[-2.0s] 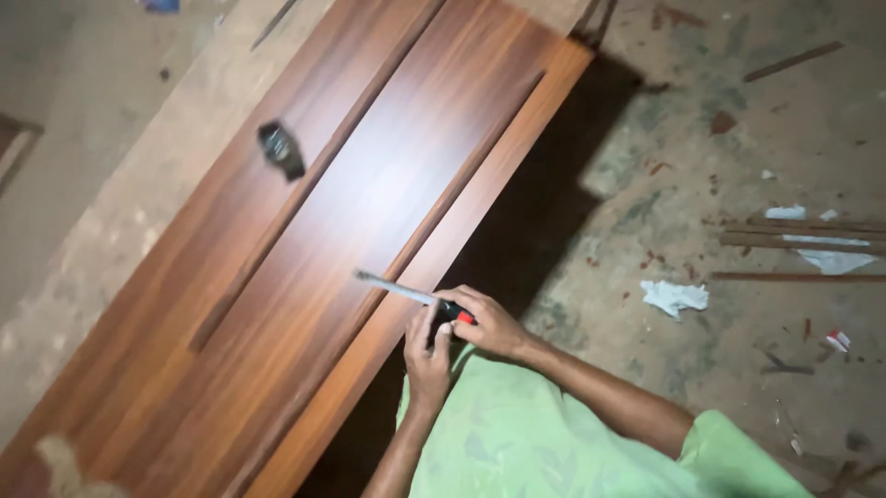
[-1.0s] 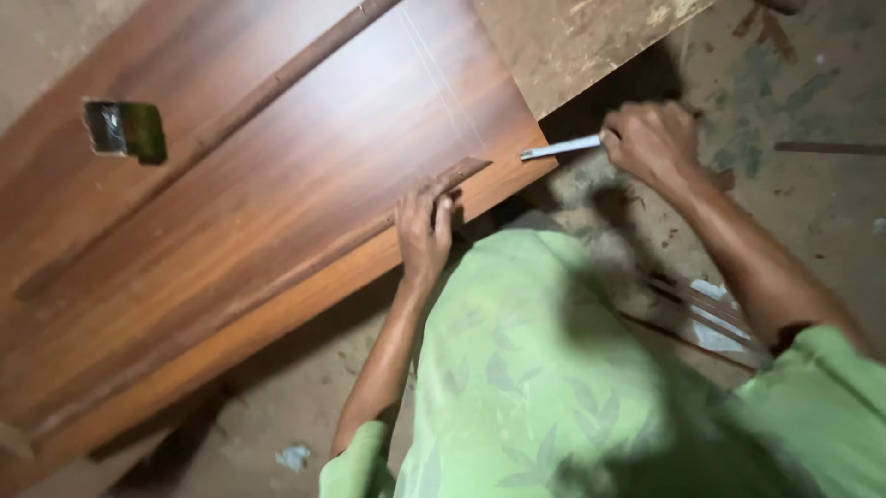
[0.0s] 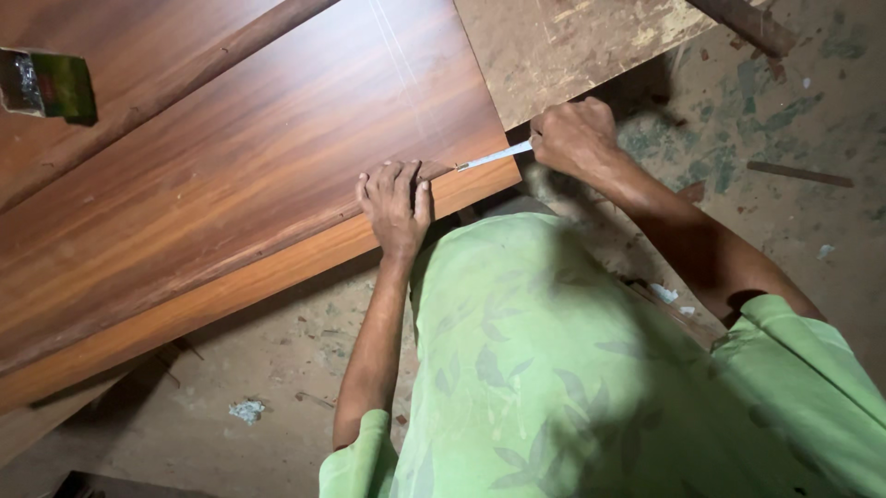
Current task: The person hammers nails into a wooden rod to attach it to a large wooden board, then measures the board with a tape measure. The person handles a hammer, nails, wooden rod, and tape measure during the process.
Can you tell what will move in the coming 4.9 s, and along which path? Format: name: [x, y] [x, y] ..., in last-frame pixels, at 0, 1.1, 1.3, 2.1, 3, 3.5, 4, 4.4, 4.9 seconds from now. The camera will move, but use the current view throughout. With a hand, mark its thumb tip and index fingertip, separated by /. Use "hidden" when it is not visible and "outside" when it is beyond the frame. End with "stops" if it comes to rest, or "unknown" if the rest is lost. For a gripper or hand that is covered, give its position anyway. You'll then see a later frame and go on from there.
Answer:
black and red tape measure: [548, 140] [548, 139] [547, 138] [543, 139] [580, 140] [575, 174] [524, 228] [494, 248] [488, 256]
left hand: [423, 183]/[413, 162] [425, 184]/[413, 166] [425, 185]/[414, 166] [423, 187]/[412, 170] [421, 192]/[410, 174] [413, 199]/[408, 176] [411, 198]/[403, 172] [416, 202]/[405, 168] [406, 205]/[399, 171]
right hand: [540, 137]/[541, 137] [543, 135]/[542, 135] [542, 134]/[541, 134] [536, 137]/[539, 135] [563, 135]/[564, 132] [562, 165]/[560, 166] [514, 221]/[516, 224] [485, 241]/[492, 242] [481, 249]/[484, 249]

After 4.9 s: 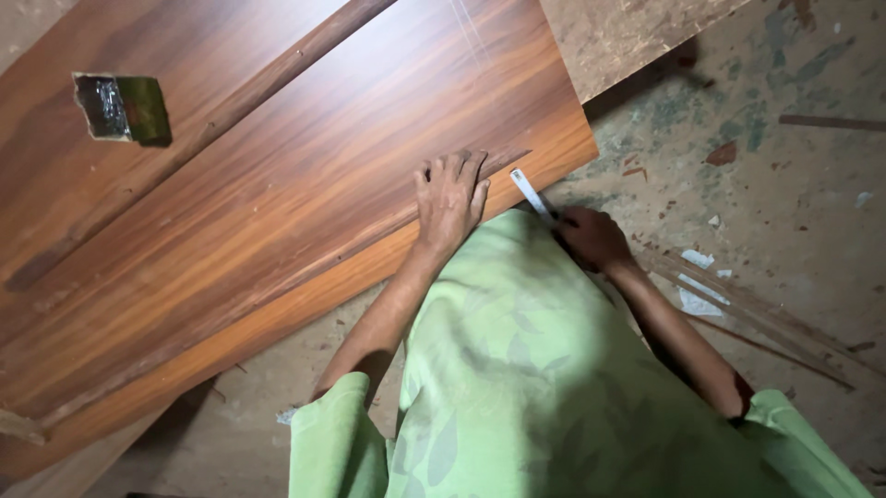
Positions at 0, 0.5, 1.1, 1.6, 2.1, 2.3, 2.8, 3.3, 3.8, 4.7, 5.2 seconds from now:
black and red tape measure: [565, 232] [548, 240] [546, 244] [545, 244] [545, 244] [545, 245] [543, 244] [563, 242] [583, 211] [573, 130] [537, 209]
left hand: [487, 185]/[481, 151] [482, 183]/[476, 153] [480, 177]/[475, 147] [480, 176]/[475, 145] [481, 176]/[475, 146] [481, 176]/[475, 146] [480, 176]/[474, 145] [478, 176]/[472, 146] [493, 186]/[485, 160] [456, 214]/[448, 196] [479, 232]/[463, 210]
right hand: [558, 225]/[558, 225] [541, 228]/[543, 227] [538, 221]/[539, 226] [532, 220]/[537, 226] [533, 220]/[538, 225] [533, 220]/[539, 225] [534, 226]/[537, 227] [555, 218]/[559, 223] [580, 182]/[574, 192] [551, 119]/[550, 124] [519, 206]/[522, 203]

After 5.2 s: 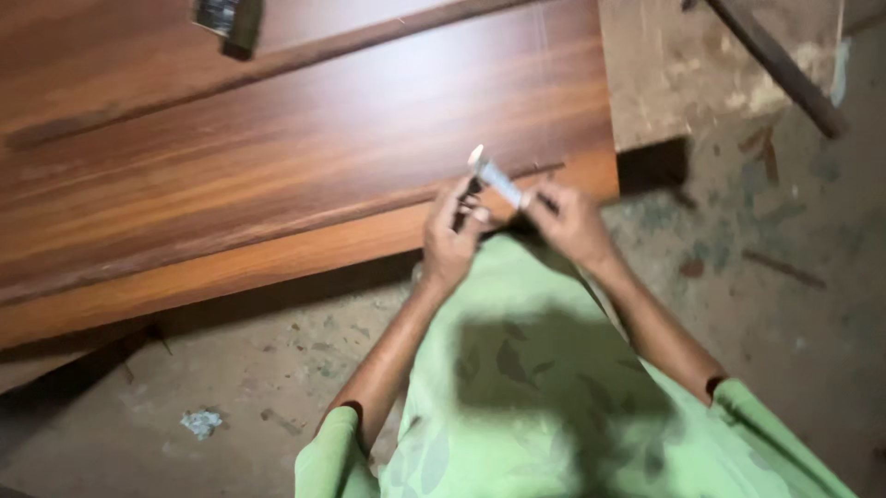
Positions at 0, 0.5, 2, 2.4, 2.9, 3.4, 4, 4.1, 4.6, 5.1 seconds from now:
black and red tape measure: [536, 210] [357, 268] outside outside outside outside outside outside outside outside
left hand: [480, 208]/[474, 185] [337, 257]/[340, 233] outside/[4, 282] outside outside outside outside outside outside outside
right hand: [523, 200]/[524, 202] [355, 247]/[359, 240] outside outside outside outside outside outside outside outside

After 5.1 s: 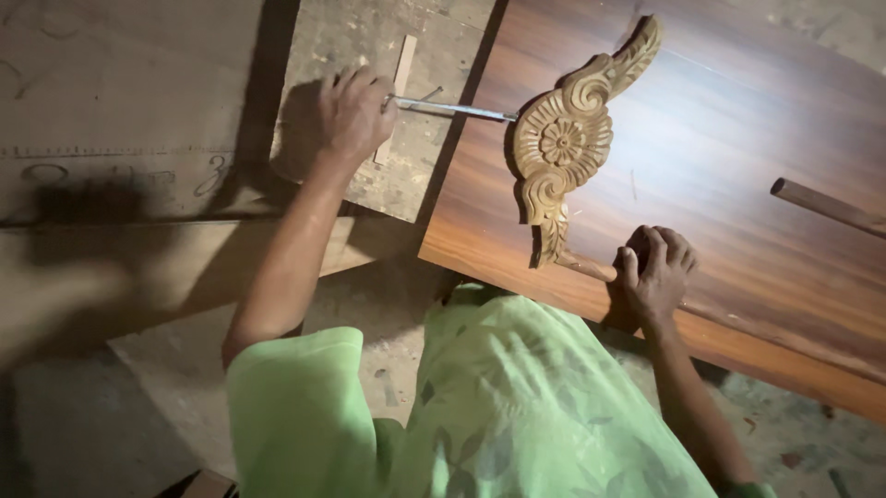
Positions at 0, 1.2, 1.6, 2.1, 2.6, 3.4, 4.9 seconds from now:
black and red tape measure: [378, 102] [391, 72] [391, 72] [394, 121] [437, 200] [506, 317] [408, 133]
left hand: [391, 104]/[388, 97] [405, 72]/[407, 60] [404, 73]/[403, 65] [408, 115]/[405, 110] [453, 204]/[451, 208] [511, 319]/[512, 319] [425, 123]/[410, 131]
right hand: [626, 250]/[647, 229] [626, 244]/[647, 225] [628, 241]/[649, 222] [629, 244]/[647, 225] [646, 249]/[660, 234] [582, 355]/[582, 344] [583, 323]/[587, 304]

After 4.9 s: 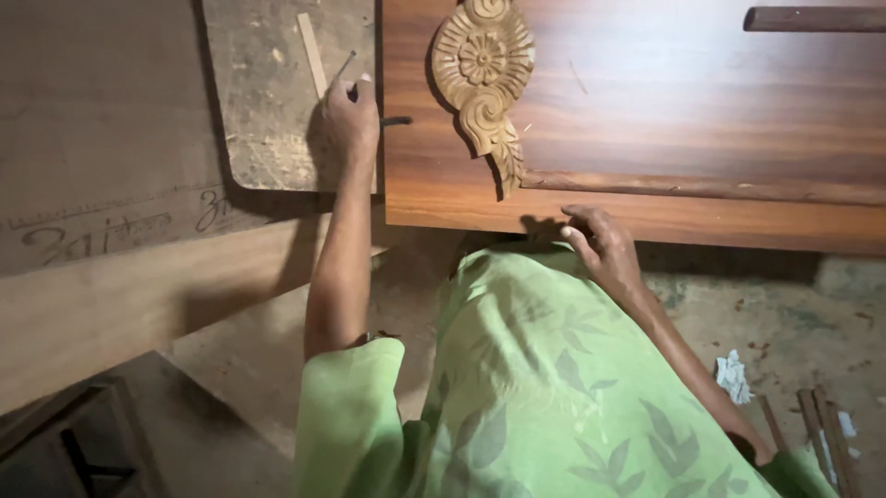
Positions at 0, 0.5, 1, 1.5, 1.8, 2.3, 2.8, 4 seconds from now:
black and red tape measure: [354, 94] [335, 84] [353, 114] [356, 134] [352, 117] [366, 131] [488, 269] [884, 317]
left hand: [364, 78]/[358, 91] [349, 71]/[327, 79] [358, 108]/[364, 106] [363, 123]/[366, 121] [358, 111]/[360, 107] [377, 120]/[380, 121] [487, 235]/[498, 238] outside/[880, 305]
right hand: [566, 230]/[568, 209] [557, 219]/[562, 202] [561, 218]/[563, 202] [575, 204]/[580, 183] [568, 196]/[572, 170] [565, 189]/[567, 166] [562, 201]/[560, 170] outside

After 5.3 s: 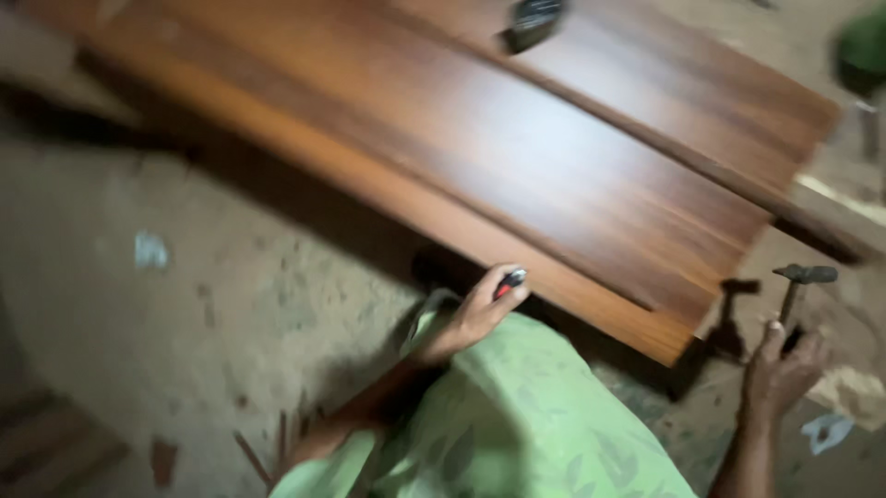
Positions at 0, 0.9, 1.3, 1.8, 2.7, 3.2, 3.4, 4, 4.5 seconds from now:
black and red tape measure: [509, 285] [248, 182] [182, 95] [152, 97] [153, 112] [166, 121] [162, 119] [154, 118] [130, 129]
hammer with dark wooden handle: [786, 318] outside outside stops
left hand: [520, 291]/[518, 271] [250, 177]/[249, 164] [198, 94]/[173, 73] [168, 103]/[126, 55] [168, 116]/[156, 86] [179, 125]/[165, 94] [175, 122]/[158, 89] [166, 127]/[150, 84] [138, 133]/[137, 107]
right hand: [775, 321]/[788, 322] outside [247, 1]/outside [169, 87]/[161, 80] [211, 57]/[198, 20] [204, 58]/[190, 29] [174, 69]/[164, 45] [164, 111]/[161, 100] [186, 69]/[183, 55]

